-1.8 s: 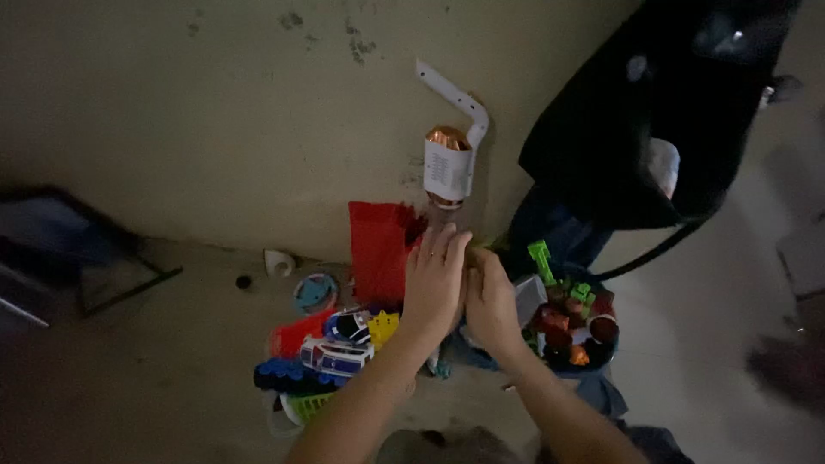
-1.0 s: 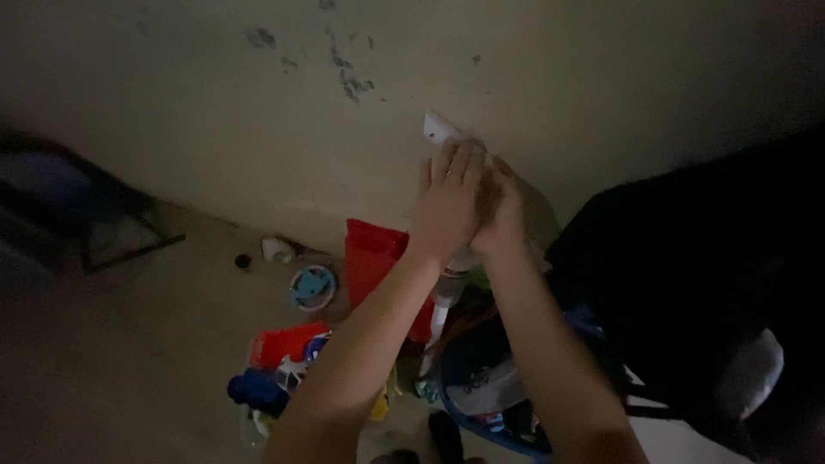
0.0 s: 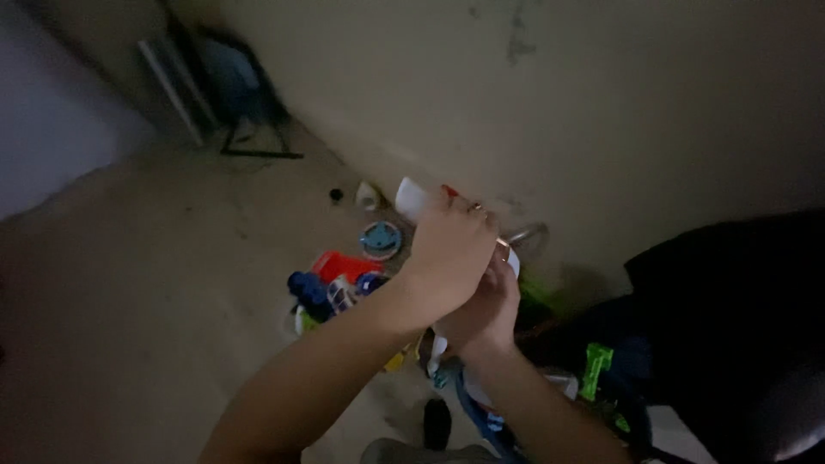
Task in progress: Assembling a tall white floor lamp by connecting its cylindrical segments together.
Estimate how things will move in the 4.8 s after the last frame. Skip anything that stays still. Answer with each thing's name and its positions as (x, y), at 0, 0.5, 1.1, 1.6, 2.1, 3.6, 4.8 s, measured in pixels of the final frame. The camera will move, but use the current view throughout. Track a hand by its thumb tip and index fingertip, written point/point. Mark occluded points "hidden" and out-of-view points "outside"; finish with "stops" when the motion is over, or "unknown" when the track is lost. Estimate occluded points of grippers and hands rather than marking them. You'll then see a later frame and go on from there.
white and copper stick vacuum cleaner: (496, 264) (327, 462) outside outside outside outside outside
left hand: (470, 251)/(471, 228) outside outside outside outside outside outside
right hand: (497, 255)/(466, 243) (331, 447)/(305, 425) outside outside outside outside outside

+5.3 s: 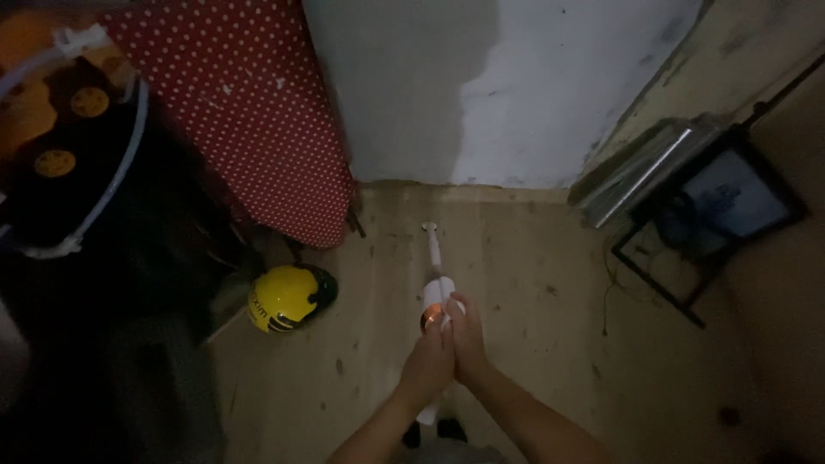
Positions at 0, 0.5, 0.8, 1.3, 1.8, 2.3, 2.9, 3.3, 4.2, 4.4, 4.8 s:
white and copper stick vacuum cleaner: (440, 291) (449, 280) (443, 285) (428, 279) (417, 247) (419, 256) (420, 256) (417, 273) (436, 288) (441, 293) (454, 295)
left hand: (448, 323)/(442, 315) (457, 307)/(450, 299) (453, 319)/(445, 308) (434, 308)/(433, 303) (420, 263)/(422, 263) (422, 274)/(426, 277) (424, 279)/(424, 279) (429, 316)/(424, 293) (432, 318)/(443, 330) (422, 318)/(439, 350) (433, 315)/(441, 354)
right hand: (451, 299)/(447, 294) (462, 287)/(457, 284) (456, 290)/(448, 288) (443, 293)/(425, 312) (430, 254)/(414, 271) (428, 268)/(415, 286) (430, 267)/(425, 292) (424, 289)/(435, 274) (430, 314)/(436, 318) (423, 316)/(427, 321) (436, 314)/(439, 317)

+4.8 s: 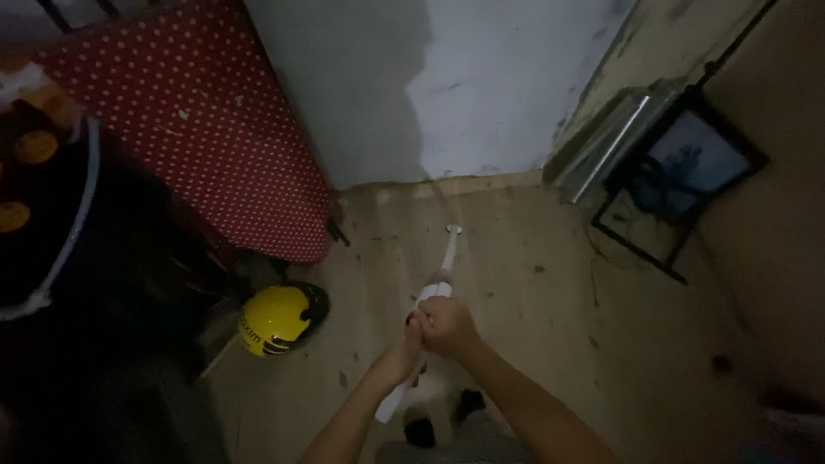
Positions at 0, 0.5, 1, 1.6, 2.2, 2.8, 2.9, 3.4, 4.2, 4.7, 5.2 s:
white and copper stick vacuum cleaner: (434, 291) (472, 231) (488, 195) (485, 183) (497, 179) (464, 214) (455, 221) (412, 245) (444, 244) (426, 251) (393, 249)
left hand: (416, 315)/(432, 351) (455, 255)/(461, 284) (466, 218)/(469, 237) (460, 204)/(459, 233) (477, 189)/(475, 222) (442, 235)/(438, 268) (432, 240)/(430, 270) (389, 284)/(382, 280) (437, 270)/(432, 302) (417, 282)/(417, 305) (386, 291)/(379, 310)
right hand: (419, 313)/(423, 316) (454, 248)/(460, 255) (469, 210)/(475, 218) (464, 194)/(465, 201) (478, 189)/(478, 199) (446, 228)/(447, 233) (436, 235)/(440, 239) (390, 261)/(387, 269) (430, 263)/(438, 272) (407, 272)/(424, 281) (378, 274)/(392, 278)

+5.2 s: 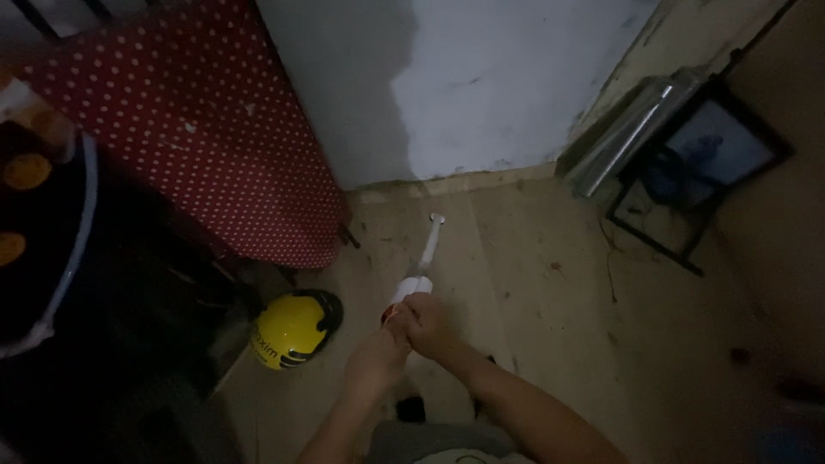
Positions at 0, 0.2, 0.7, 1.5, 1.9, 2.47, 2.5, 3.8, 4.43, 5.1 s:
white and copper stick vacuum cleaner: (414, 287) (412, 276) (405, 269) (388, 276) (387, 270) (358, 282) (360, 280) (397, 264) (444, 298) (440, 325)
left hand: (405, 334)/(396, 351) (402, 305)/(408, 337) (398, 310)/(396, 321) (394, 321)/(395, 317) (391, 314)/(392, 332) (362, 332)/(365, 357) (366, 333)/(367, 362) (409, 296)/(398, 300) (465, 330)/(463, 329) (476, 348)/(466, 338)
right hand: (397, 313)/(411, 317) (395, 300)/(410, 308) (385, 292)/(391, 300) (376, 301)/(386, 306) (375, 292)/(380, 299) (339, 312)/(348, 320) (341, 309)/(349, 318) (396, 286)/(408, 293) (464, 324)/(463, 326) (450, 355)/(459, 327)

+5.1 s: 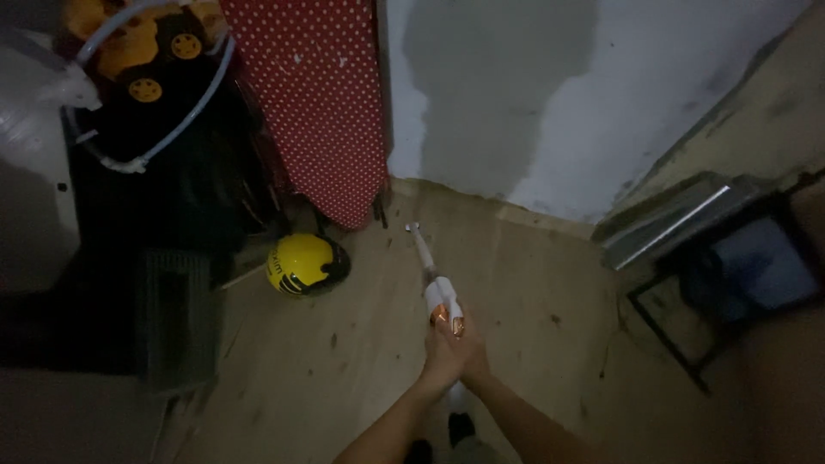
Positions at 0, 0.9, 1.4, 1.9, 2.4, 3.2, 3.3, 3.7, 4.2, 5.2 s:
white and copper stick vacuum cleaner: (440, 293) (462, 280) (458, 288) (457, 279) (456, 297) (432, 304) (432, 299) (432, 291) (422, 279) (379, 288)
left hand: (466, 323)/(460, 315) (501, 306)/(472, 285) (507, 316)/(478, 289) (501, 302)/(476, 277) (509, 322)/(479, 295) (478, 323)/(447, 295) (477, 326)/(449, 293) (488, 312)/(451, 285) (467, 296)/(438, 273) (408, 293)/(392, 279)
right hand: (440, 321)/(456, 303) (467, 326)/(473, 318) (464, 329)/(480, 300) (464, 327)/(475, 306) (471, 342)/(482, 318) (439, 345)/(453, 303) (438, 343)/(452, 298) (443, 328)/(455, 285) (432, 324)/(438, 301) (386, 319)/(395, 295)

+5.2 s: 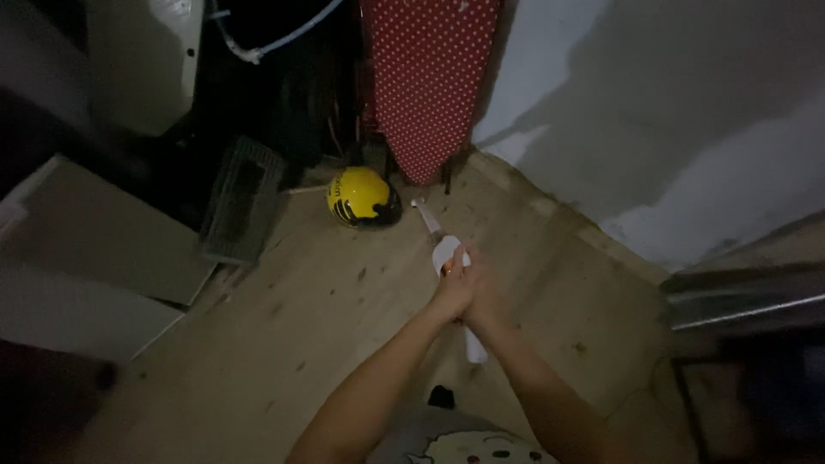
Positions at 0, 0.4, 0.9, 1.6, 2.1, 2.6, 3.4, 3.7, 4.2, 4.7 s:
white and copper stick vacuum cleaner: (449, 251) (426, 249) (376, 237) (379, 255) (393, 292) (429, 270) (458, 281) (495, 293) (582, 336) (611, 367)
left hand: (476, 266)/(461, 248) (441, 255)/(442, 258) (378, 256)/(378, 275) (351, 268)/(354, 299) (351, 308)/(340, 332) (399, 281)/(388, 314) (416, 287)/(401, 310) (463, 300)/(445, 323) (555, 340)/(527, 366) (572, 374)/(548, 375)
right hand: (449, 284)/(462, 264) (437, 272)/(453, 251) (381, 249)/(384, 243) (354, 267)/(360, 281) (354, 297)/(355, 305) (404, 277)/(405, 290) (419, 286)/(426, 284) (465, 295)/(465, 308) (552, 335)/(545, 341) (579, 359)/(576, 371)

